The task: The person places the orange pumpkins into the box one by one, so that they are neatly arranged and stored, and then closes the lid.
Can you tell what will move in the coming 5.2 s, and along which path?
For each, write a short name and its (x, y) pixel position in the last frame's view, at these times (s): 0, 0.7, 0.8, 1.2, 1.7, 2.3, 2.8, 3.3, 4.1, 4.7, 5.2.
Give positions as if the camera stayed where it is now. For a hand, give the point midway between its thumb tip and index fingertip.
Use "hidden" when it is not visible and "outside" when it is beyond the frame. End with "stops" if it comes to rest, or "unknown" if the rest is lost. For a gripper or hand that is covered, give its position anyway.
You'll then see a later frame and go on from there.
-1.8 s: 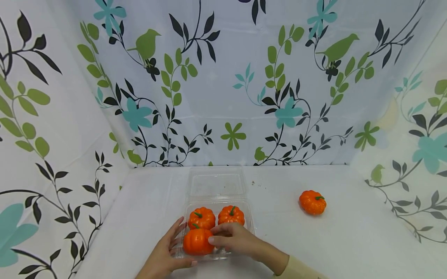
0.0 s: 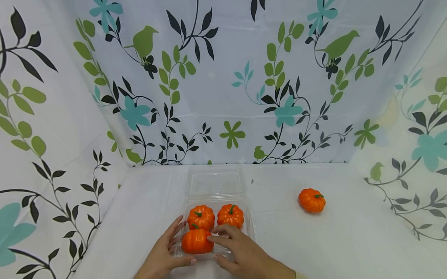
small orange pumpkin: (312, 201) (312, 201) (312, 201) (312, 201) (312, 201) (312, 201) (312, 201) (312, 201) (310, 200) (289, 202) (271, 211)
right hand: (206, 246) (238, 215) (247, 207) (281, 187) (304, 183) (316, 189) (315, 198) (313, 201) (309, 199) (290, 200) (274, 209)

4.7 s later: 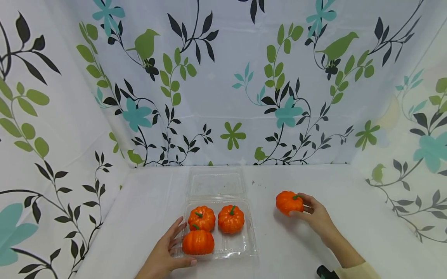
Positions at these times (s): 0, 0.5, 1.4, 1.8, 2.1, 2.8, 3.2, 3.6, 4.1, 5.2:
small orange pumpkin: (289, 203) (271, 211) (249, 223) (240, 231) (238, 233) (232, 239) stops
right hand: (290, 201) (274, 210) (254, 217) (245, 223) (241, 226) (233, 233) (232, 234) (232, 234) (235, 230) (230, 236)

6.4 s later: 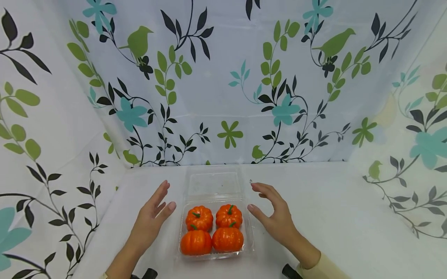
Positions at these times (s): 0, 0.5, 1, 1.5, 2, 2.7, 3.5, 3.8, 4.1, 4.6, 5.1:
left hand: (168, 191) (149, 172) (147, 172) (154, 175) unknown
right hand: (246, 195) (254, 170) (262, 165) unknown

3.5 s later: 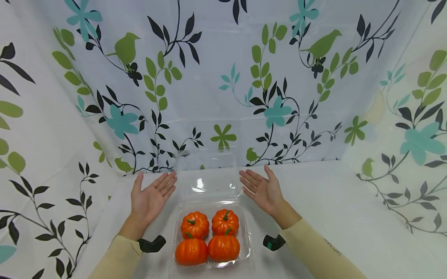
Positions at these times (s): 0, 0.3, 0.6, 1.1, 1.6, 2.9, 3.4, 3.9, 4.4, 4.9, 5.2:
left hand: (152, 172) (147, 169) (149, 172) (159, 195) (164, 213) (165, 229) (168, 238) (166, 245) (168, 246) stops
right hand: (251, 167) (252, 165) (254, 167) (251, 189) (250, 213) (248, 224) (247, 238) (249, 250) (250, 255) (250, 254) (248, 250)

